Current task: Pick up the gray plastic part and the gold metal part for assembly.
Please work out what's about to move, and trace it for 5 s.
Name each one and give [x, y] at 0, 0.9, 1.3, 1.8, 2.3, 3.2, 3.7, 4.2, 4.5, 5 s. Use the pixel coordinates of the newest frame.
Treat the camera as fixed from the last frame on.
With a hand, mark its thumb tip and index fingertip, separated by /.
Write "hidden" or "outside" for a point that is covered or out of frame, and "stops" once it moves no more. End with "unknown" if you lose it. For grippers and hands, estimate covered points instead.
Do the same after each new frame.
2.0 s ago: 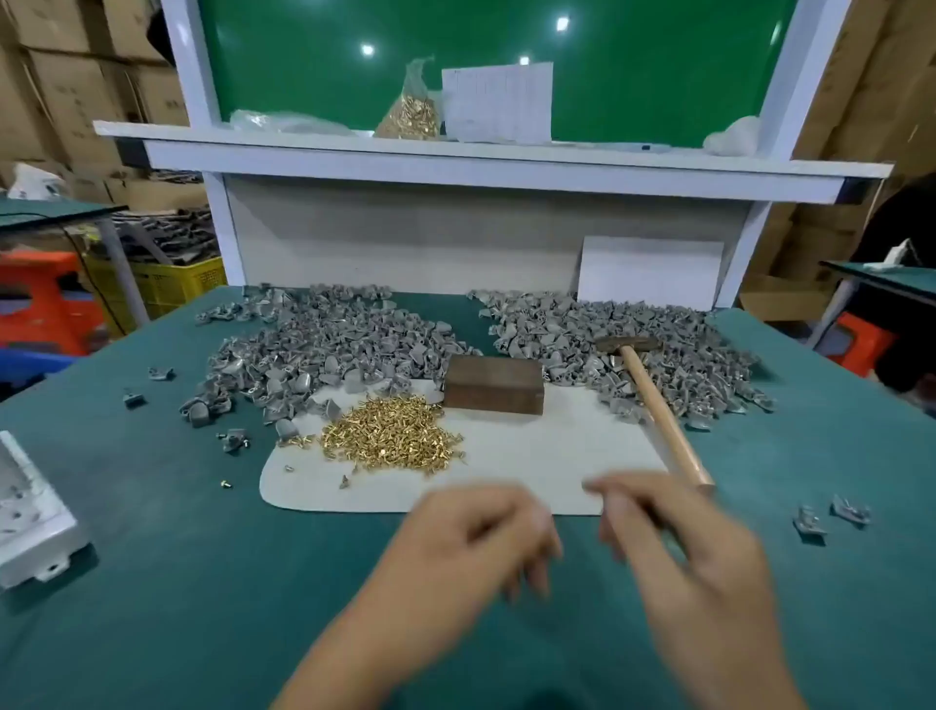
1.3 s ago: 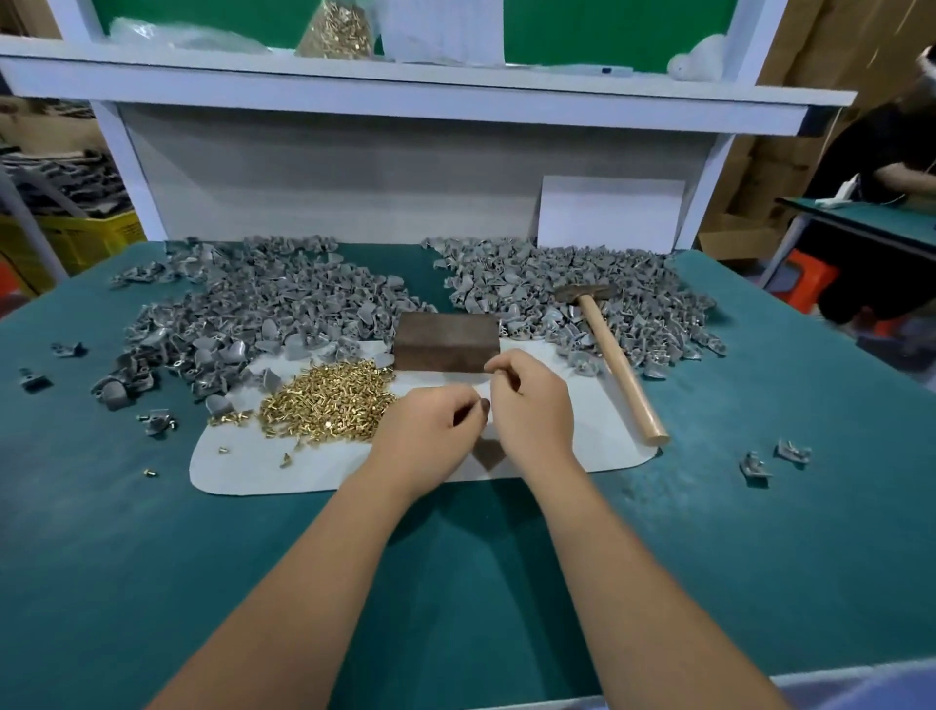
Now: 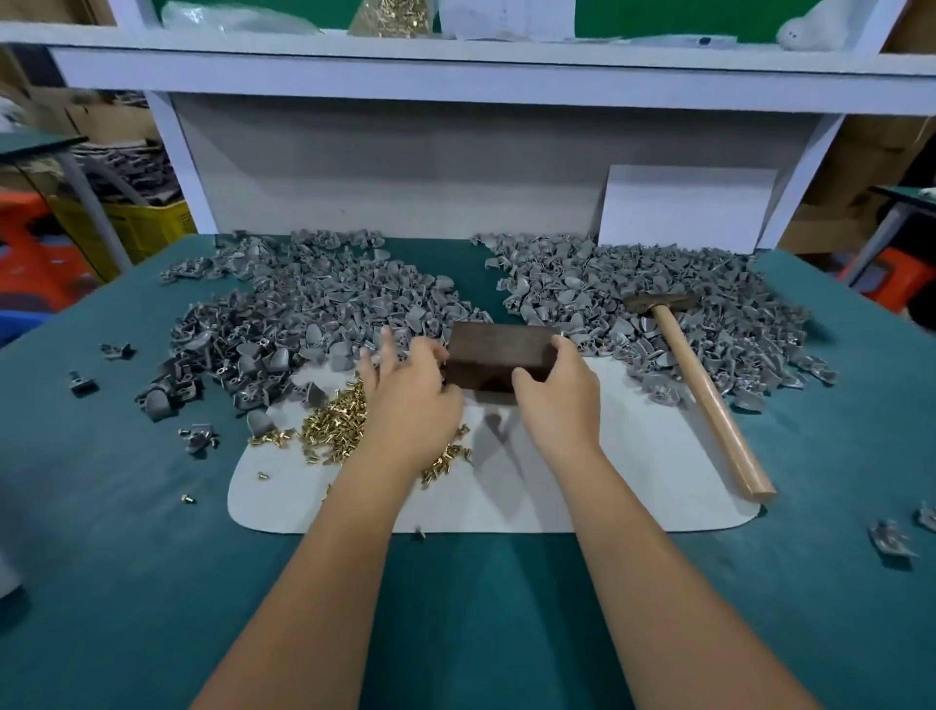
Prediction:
dark brown metal block: [500, 356] [543, 413] stops
small gray plastic part: hidden hidden hidden [425, 331] [499, 341] [498, 346] [494, 366] [510, 353] stops
small gold rivet: hidden hidden hidden hidden hidden hidden hidden hidden [541, 345] [520, 352]
left hand: [441, 381]/[446, 352] [297, 391]/[283, 361] [319, 391]/[319, 397] [423, 328]/[422, 314] [483, 343]/[496, 332] [483, 343]/[498, 332] [474, 354]/[503, 339] [496, 346]/[522, 327] [511, 366]/[518, 334] [516, 363]/[512, 335]
right hand: [523, 370]/[549, 335] [444, 399]/[449, 357] [419, 420]/[424, 399] [450, 393]/[439, 393] [543, 358]/[548, 367] [580, 342]/[579, 352] [543, 355]/[546, 355] [537, 356]/[531, 349] [542, 354]/[547, 336] [529, 362]/[531, 345]

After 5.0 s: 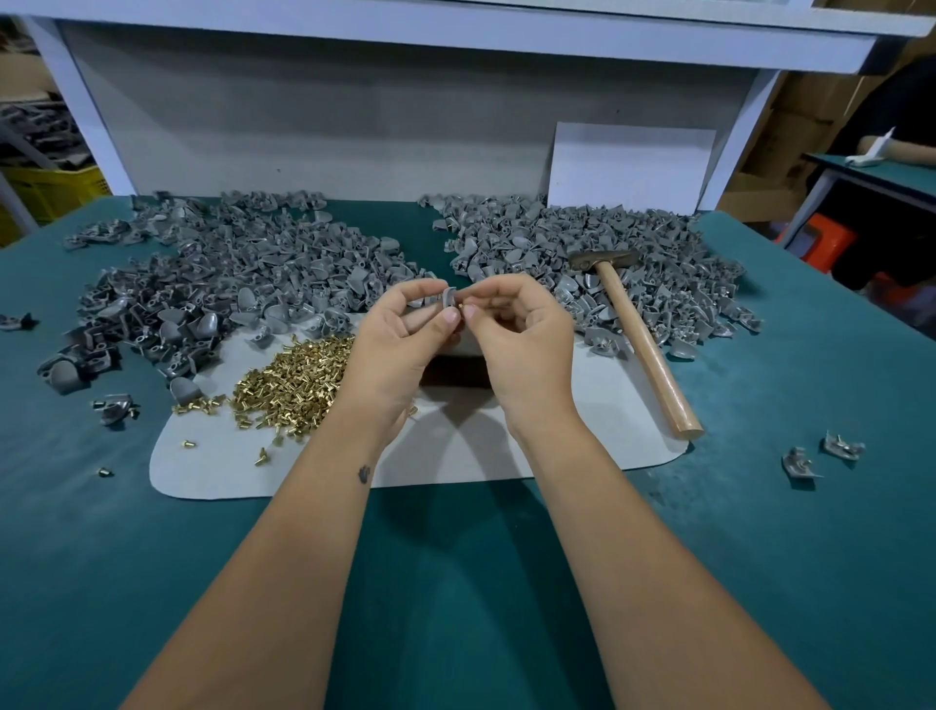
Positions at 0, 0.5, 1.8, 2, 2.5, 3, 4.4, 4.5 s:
small gray plastic part: [449, 299] [457, 325] [462, 332] [451, 335] [451, 335] [451, 335] [449, 329] [449, 327]
left hand: [455, 316]/[450, 288] [443, 316]/[447, 320] [452, 330]/[468, 316] [427, 293]/[451, 273] [446, 294]/[451, 289] [437, 292]/[445, 302] [448, 330]/[459, 321] [447, 331]/[456, 321]
right hand: [468, 314]/[468, 295] [481, 325]/[469, 309] [476, 315]/[469, 327] [474, 275]/[469, 291] [453, 288]/[449, 307] [452, 300]/[441, 298] [464, 325]/[461, 329] [462, 326]/[461, 327]

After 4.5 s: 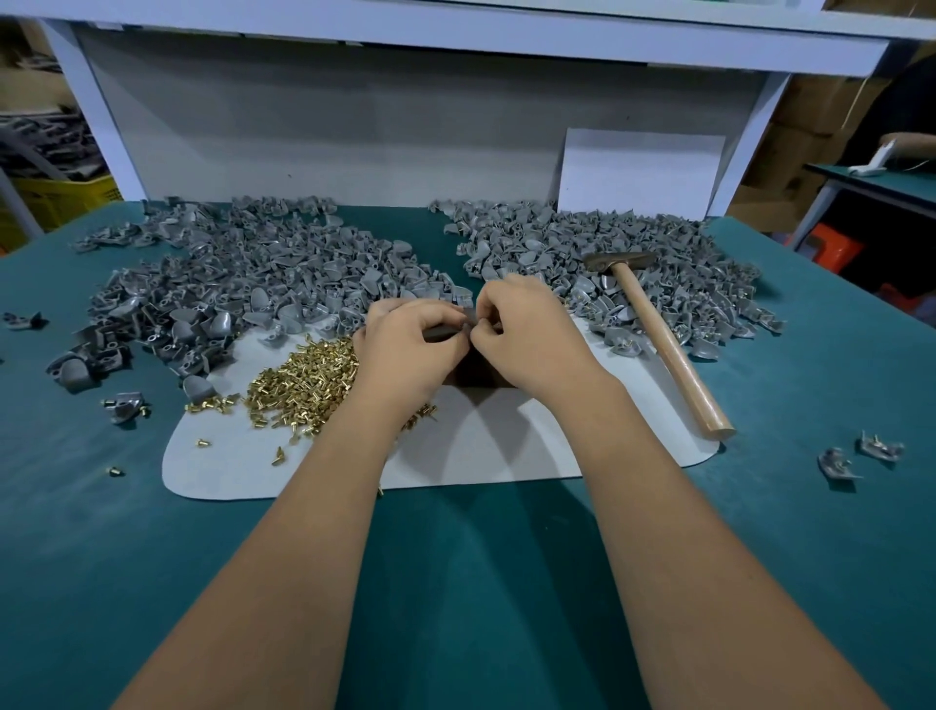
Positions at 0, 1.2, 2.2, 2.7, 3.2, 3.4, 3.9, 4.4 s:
right hand: [482, 324]/[482, 325] [501, 309]/[481, 309] [484, 324]/[481, 331] [493, 310]/[479, 317] [496, 306]/[478, 311] [481, 317]/[475, 320] [483, 318]/[475, 324] [548, 275]/[516, 296]

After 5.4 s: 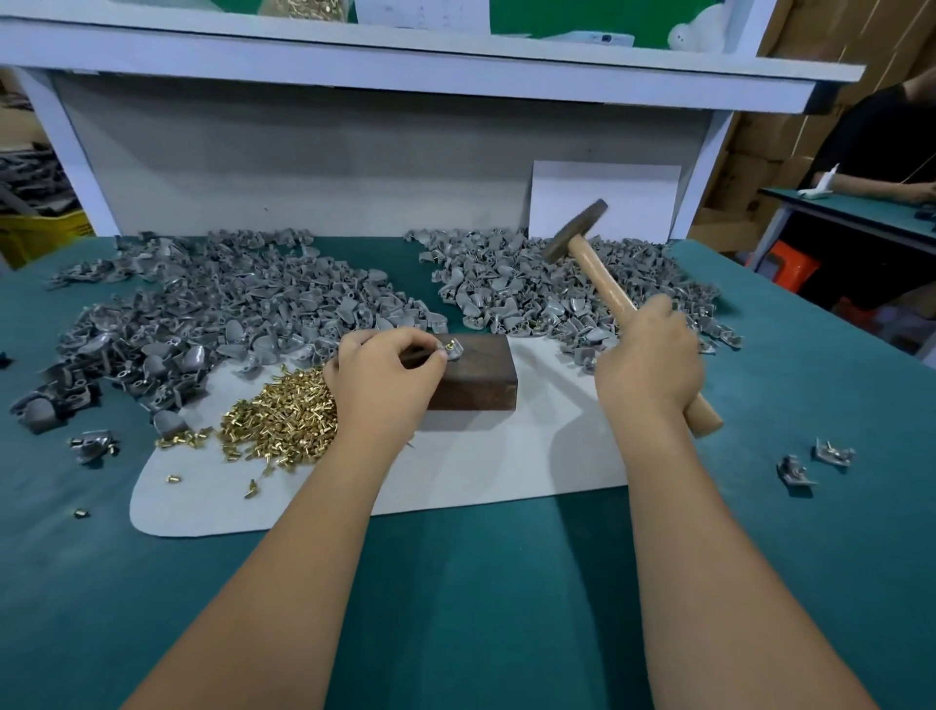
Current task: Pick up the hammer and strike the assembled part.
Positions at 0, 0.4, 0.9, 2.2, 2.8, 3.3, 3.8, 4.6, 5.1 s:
wooden-handled hammer: [622, 307] [538, 325] [568, 347] [579, 378] [581, 366] [585, 393] [581, 363] [593, 382] [630, 425]
right hand: [622, 347]/[650, 319] [553, 341]/[569, 328] [544, 329]/[541, 309] [543, 354]/[515, 296] [548, 348]/[528, 282] [546, 363]/[520, 306] [556, 352]/[531, 284] [570, 353]/[555, 301] [604, 385]/[591, 364]

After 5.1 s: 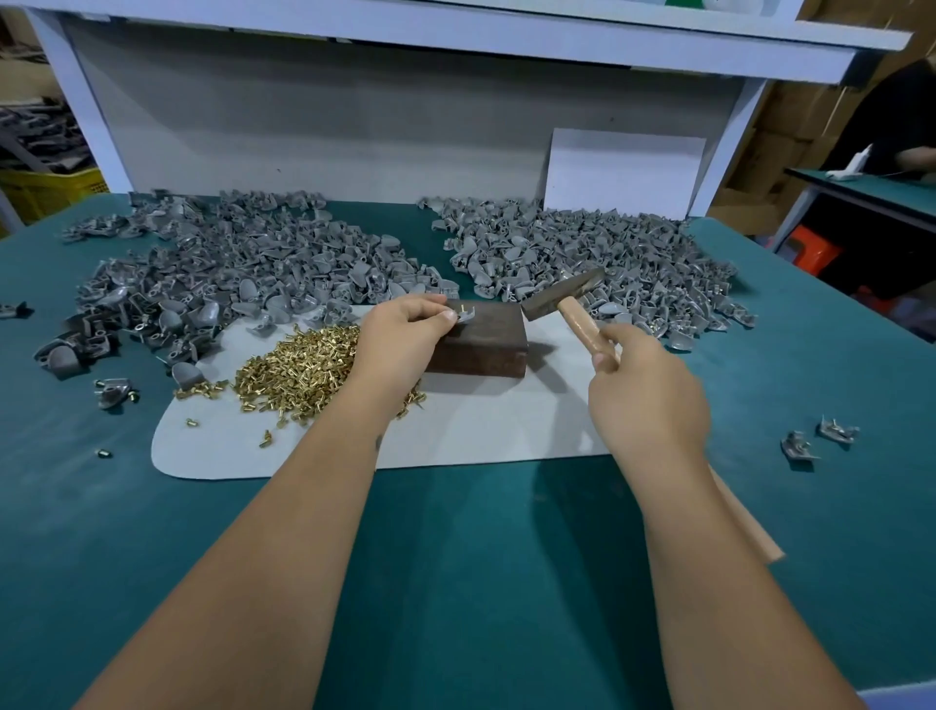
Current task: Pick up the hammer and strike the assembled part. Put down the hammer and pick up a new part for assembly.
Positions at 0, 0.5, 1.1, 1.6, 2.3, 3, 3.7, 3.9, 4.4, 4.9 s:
wooden-handled hammer: [636, 392] [643, 414] [636, 430] stops
small gray plastic part: [464, 313] [473, 321] [486, 301] hidden hidden hidden hidden hidden hidden hidden
small gray plastic part: hidden hidden hidden hidden hidden [396, 282] [433, 308] [445, 308] [448, 318] [456, 318]
left hand: [451, 311]/[461, 311] [461, 310]/[466, 314] [475, 298]/[488, 283] [320, 326]/[336, 285] [328, 323]/[341, 324] [386, 287]/[393, 259] [428, 311]/[451, 287] [444, 315]/[445, 300] [401, 318]/[438, 269] [441, 314]/[448, 291]
right hand: [612, 355]/[601, 335] [612, 372]/[610, 379] [488, 303]/[477, 295] [439, 313]/[448, 264] [355, 379]/[353, 377] [474, 298]/[456, 280] [509, 296]/[495, 280] [499, 304]/[486, 289] [476, 309]/[468, 303] [473, 307]/[467, 300]

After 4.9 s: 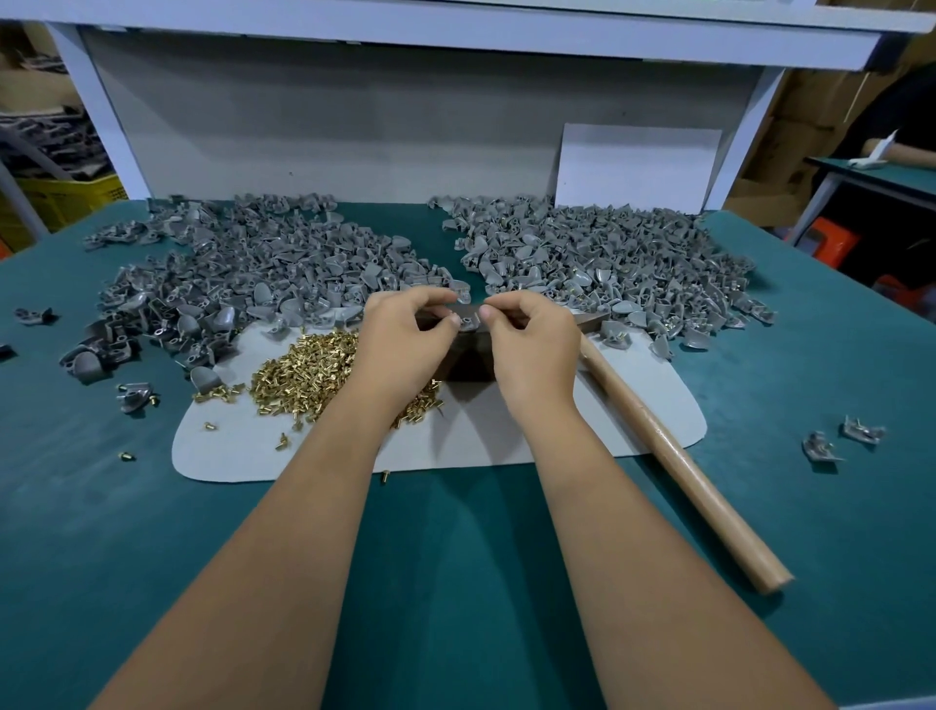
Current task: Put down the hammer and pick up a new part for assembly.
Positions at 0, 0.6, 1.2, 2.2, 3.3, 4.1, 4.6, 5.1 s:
wooden-handled hammer: [655, 436] [655, 436] [655, 436] [655, 436] [655, 436] [655, 436] [655, 436] [650, 404]
left hand: [453, 315]/[460, 292] [457, 319]/[466, 313] [460, 323]/[469, 315] [462, 321]/[467, 319] [462, 326]/[470, 321] [459, 322]/[468, 319] [461, 316]/[465, 310] [465, 315]/[473, 316]
right hand: [485, 308]/[479, 301] [477, 308]/[468, 311] [477, 309]/[468, 314] [511, 296]/[491, 287] [481, 311]/[479, 325] [484, 314]/[476, 323] [590, 315]/[595, 318] [604, 370]/[595, 357]

